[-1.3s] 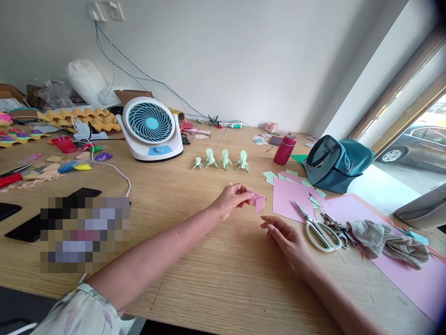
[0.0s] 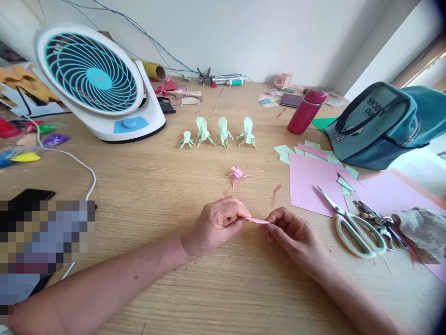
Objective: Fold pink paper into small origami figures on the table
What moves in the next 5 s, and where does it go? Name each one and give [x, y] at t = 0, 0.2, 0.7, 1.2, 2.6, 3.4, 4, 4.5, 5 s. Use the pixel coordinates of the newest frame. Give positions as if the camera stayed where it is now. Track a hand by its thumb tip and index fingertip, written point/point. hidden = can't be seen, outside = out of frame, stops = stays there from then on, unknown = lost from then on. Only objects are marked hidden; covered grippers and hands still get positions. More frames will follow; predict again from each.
small folded pink paper piece: [258, 221] [260, 229] [262, 226] [253, 231] [258, 246] [258, 244] stops
left hand: [246, 218]/[252, 223] [245, 225]/[257, 227] [251, 222]/[252, 227] [256, 226]/[248, 227] [258, 244]/[256, 249] [256, 240]/[253, 246] [250, 255]/[259, 245] [241, 252]/[264, 245] [241, 253]/[262, 248]
right hand: [266, 224]/[267, 227] [270, 229]/[269, 230] [269, 239]/[270, 221] [268, 244]/[256, 230] [269, 249]/[263, 253] [266, 241]/[263, 242] [266, 236]/[263, 233] [270, 238]/[257, 231] [275, 259]/[258, 246]

